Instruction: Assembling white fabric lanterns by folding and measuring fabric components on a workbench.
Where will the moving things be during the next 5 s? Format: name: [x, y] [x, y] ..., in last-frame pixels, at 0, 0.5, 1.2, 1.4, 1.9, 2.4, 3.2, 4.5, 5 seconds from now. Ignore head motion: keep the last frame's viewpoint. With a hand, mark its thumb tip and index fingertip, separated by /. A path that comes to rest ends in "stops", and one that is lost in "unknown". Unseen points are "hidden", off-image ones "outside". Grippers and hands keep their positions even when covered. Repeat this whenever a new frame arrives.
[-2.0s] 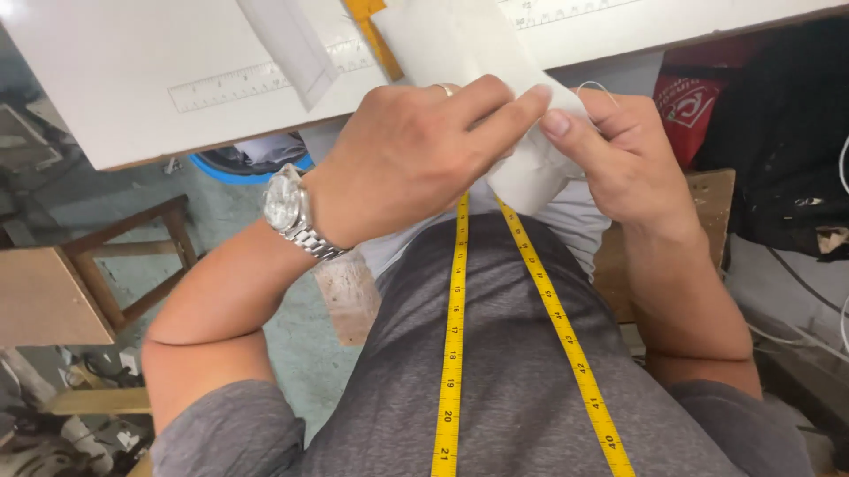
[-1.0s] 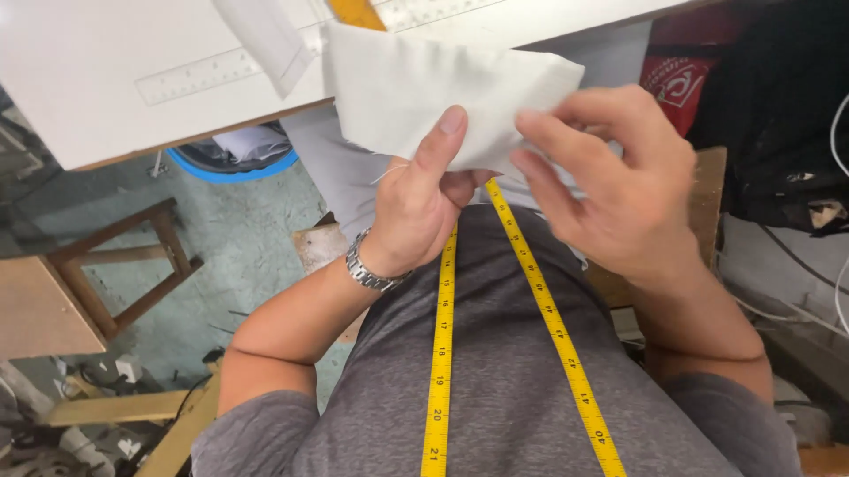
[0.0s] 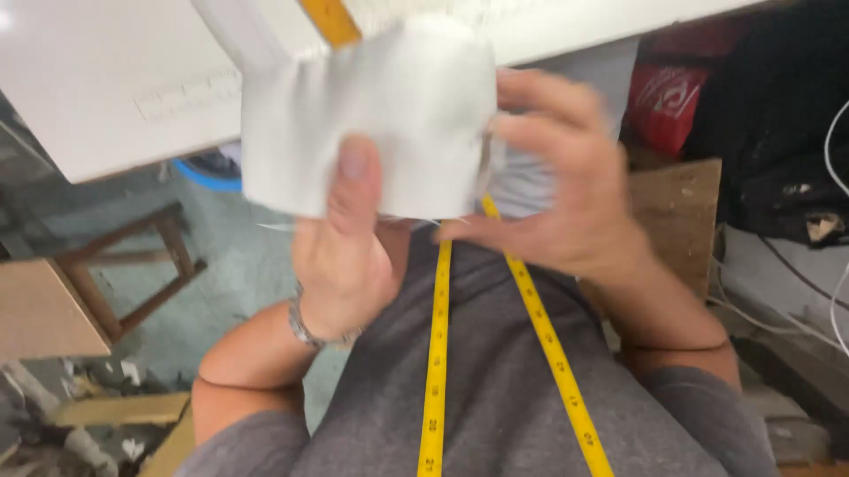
white fabric piece: [371, 122] [480, 65] [495, 63] [495, 67] [509, 60] [480, 60] [471, 57] [487, 62] [552, 150]
left hand: [349, 142]/[341, 67] [447, 44]/outside [467, 81]/[441, 116] [460, 132]/[450, 96] [536, 121]/[532, 148] [542, 125]/[552, 111] [519, 103]/[531, 94] [469, 108]/[480, 82] [519, 158]/[530, 138]
right hand: [468, 187]/[514, 110] [492, 119]/[483, 105] [513, 70]/[508, 110] [542, 71]/[513, 96] [635, 79]/[642, 34] [588, 104]/[599, 107] [664, 111]/[665, 116] [682, 178]/[677, 166] [544, 235]/[554, 215]

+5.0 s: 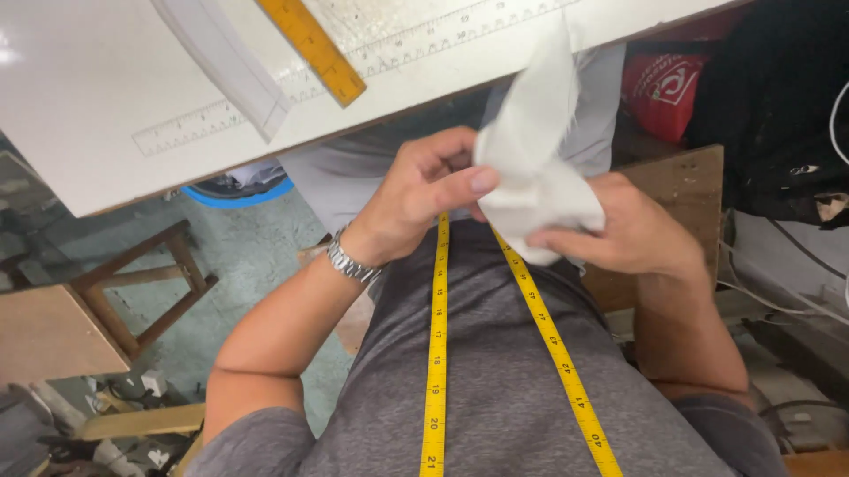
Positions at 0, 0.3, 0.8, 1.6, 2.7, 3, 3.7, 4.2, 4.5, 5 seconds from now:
white fabric piece: [535, 166] [555, 215] [538, 193] [427, 75] [436, 84] [430, 120] [450, 137] [352, 104] [378, 55] outside
left hand: [500, 180]/[511, 157] [551, 162]/[546, 157] [469, 154]/[473, 156] [466, 143]/[495, 74] [465, 111]/[521, 83] [529, 152]/[539, 96] [487, 148]/[543, 125] [388, 93]/[407, 66] outside/[315, 8] [441, 12]/[451, 5]
right hand: [535, 247]/[544, 227] [561, 296]/[552, 281] [599, 266]/[598, 257] [565, 173]/[596, 111] [566, 79]/[582, 87] [558, 105]/[575, 119] [577, 145]/[601, 165] [602, 139]/[631, 101] [500, 119]/[475, 103] outside

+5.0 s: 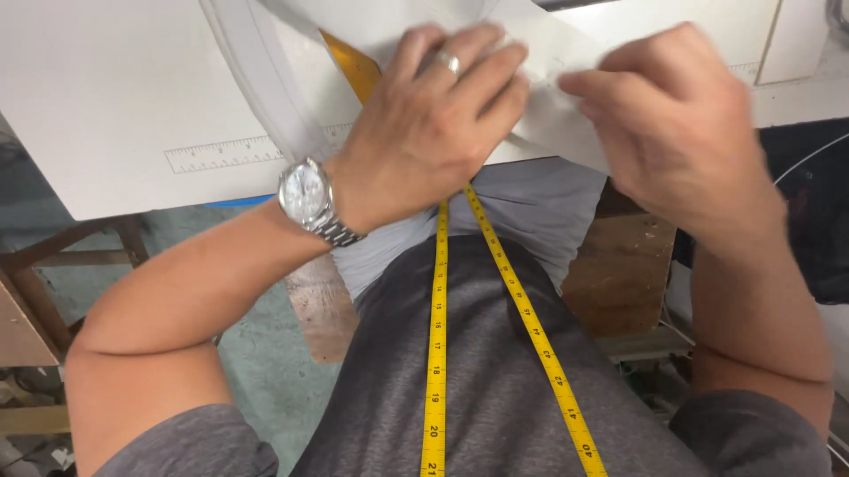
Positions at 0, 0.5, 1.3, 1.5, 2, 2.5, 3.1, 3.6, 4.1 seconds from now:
white fabric piece: [531, 73] [498, 52] [469, 68] [461, 62] [444, 70] [463, 75] [470, 87] [475, 81] [551, 87]
left hand: [501, 93]/[508, 86] [512, 78]/[489, 111] [530, 174]/[530, 124] [539, 193]/[528, 136] [539, 206]/[519, 146] [537, 195]/[497, 138] [502, 103]/[493, 127] [534, 165]/[530, 111] [464, 40]/[508, 41]
right hand: [594, 81]/[582, 72] [591, 74]/[555, 44] [601, 114]/[618, 116] [548, 62]/[567, 54] [589, 65]/[603, 65] [732, 121]/[730, 105] [577, 85]/[532, 83] [608, 156]/[604, 136] [645, 131]/[664, 133]

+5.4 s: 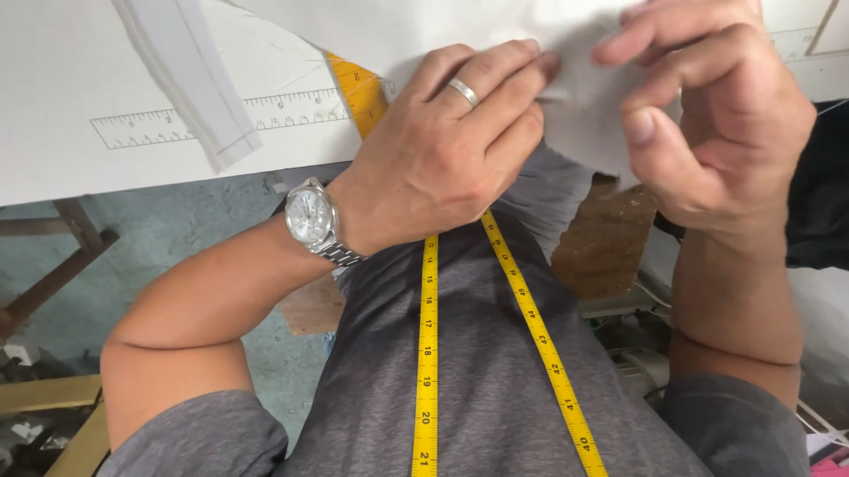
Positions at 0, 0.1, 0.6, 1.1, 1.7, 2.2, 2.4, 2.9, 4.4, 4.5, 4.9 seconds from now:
white fabric piece: [484, 27] [494, 28] [470, 33] [528, 43] [581, 39] [581, 50] [509, 28] [454, 25] [521, 38] [536, 35] [527, 53]
left hand: [535, 121]/[526, 116] [535, 122]/[531, 111] [537, 124]/[524, 117] [495, 144]/[533, 54] [540, 67]/[567, 17] [566, 52]/[577, 14] [566, 130]/[559, 104] [541, 144]/[537, 96] [552, 71]/[530, 98] [557, 75]/[531, 109] [563, 130]/[558, 120]
right hand: [633, 99]/[647, 99] [610, 121]/[612, 119] [586, 128]/[587, 123] [696, 129]/[660, 140] [691, 35]/[634, 27] [632, 31]/outside [614, 126]/[594, 125] [555, 67]/[562, 73] [624, 56]/[566, 48] [621, 59]/[570, 47] [598, 120]/[610, 115]

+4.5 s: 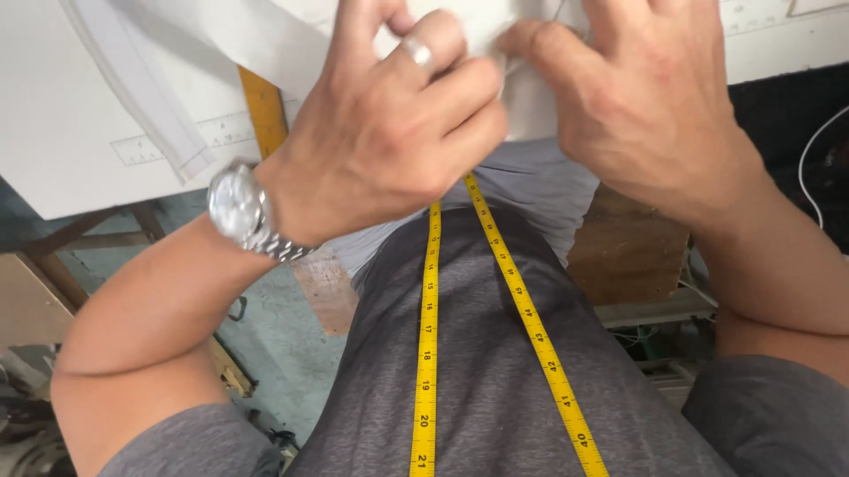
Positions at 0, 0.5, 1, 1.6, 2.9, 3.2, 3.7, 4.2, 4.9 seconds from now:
white fabric piece: [464, 27] [449, 45] [549, 78] [497, 47] [507, 47] [486, 26] [479, 30] [476, 28] [495, 49]
left hand: [478, 64]/[459, 101] [496, 120]/[495, 110] unknown
right hand: [570, 41]/[514, 35] [551, 107]/[563, 101] [575, 111]/[591, 106] [574, 117]/[559, 123] [612, 64]/[631, 109] [624, 38]/[655, 76] [572, 26]/[610, 15] [590, 17]/[613, 15] [686, 66]/[712, 52]

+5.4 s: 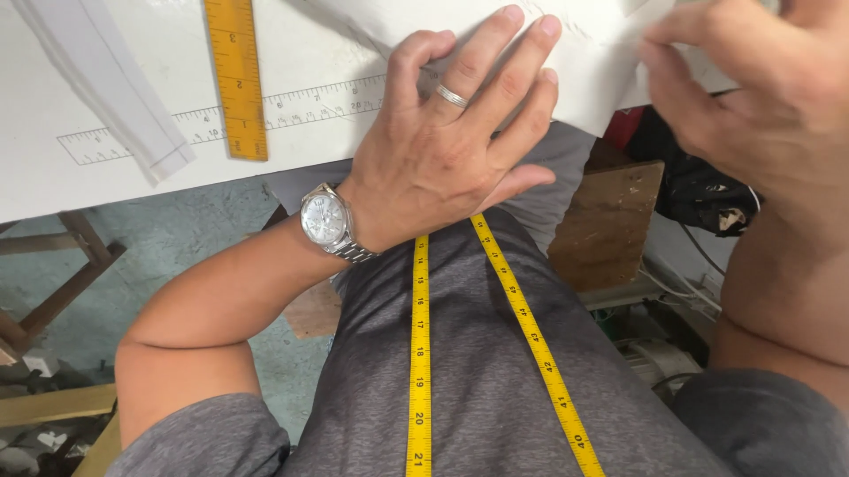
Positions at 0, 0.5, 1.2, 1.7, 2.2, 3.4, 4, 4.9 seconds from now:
white fabric piece: [511, 27] [476, 14] [482, 11] [511, 33] hidden [525, 367] [580, 226] [537, 157]
left hand: [547, 170]/[541, 79] [537, 176]/[526, 92] [546, 109]/[534, 104] unknown
right hand: [649, 24]/[668, 44] [753, 76]/[745, 88] [706, 39]/[717, 57] [669, 79]/[696, 28] [533, 186]/[513, 167] [616, 336]/[593, 316] [680, 135]/[646, 115] [596, 47]/[574, 45]

